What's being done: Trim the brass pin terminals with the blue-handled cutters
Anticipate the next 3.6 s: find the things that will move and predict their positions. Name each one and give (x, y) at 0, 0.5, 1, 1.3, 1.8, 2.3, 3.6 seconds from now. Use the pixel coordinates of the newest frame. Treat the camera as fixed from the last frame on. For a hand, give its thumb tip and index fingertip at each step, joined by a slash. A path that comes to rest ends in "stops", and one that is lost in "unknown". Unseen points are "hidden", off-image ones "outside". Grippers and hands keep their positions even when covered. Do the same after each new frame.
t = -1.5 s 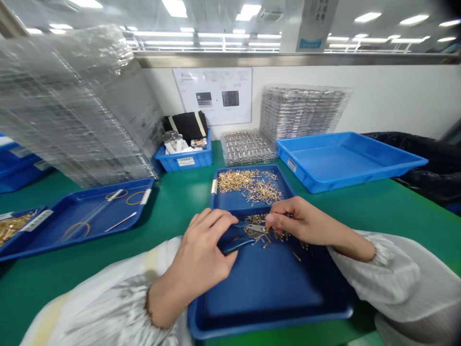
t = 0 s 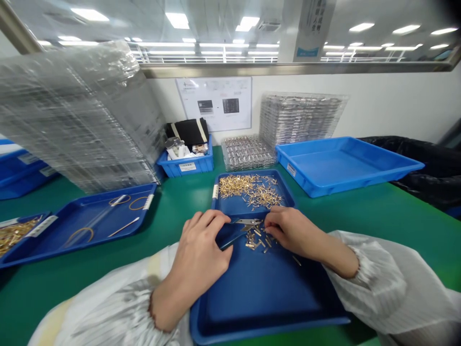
blue-handled cutters: (238, 229) (240, 234) (243, 238) (242, 235) (242, 235) (244, 233) (234, 222)
left hand: (224, 239)/(231, 224) (226, 245)/(234, 229) (228, 248)/(238, 233) (228, 247)/(235, 231) (229, 247)/(236, 231) (231, 244)/(239, 227) (221, 236)/(227, 219)
right hand: (270, 226)/(270, 233) (271, 223)/(265, 228) (269, 229)/(255, 230) (269, 226)/(265, 226) (270, 230)/(263, 233) (272, 224)/(273, 228) (265, 232)/(264, 238)

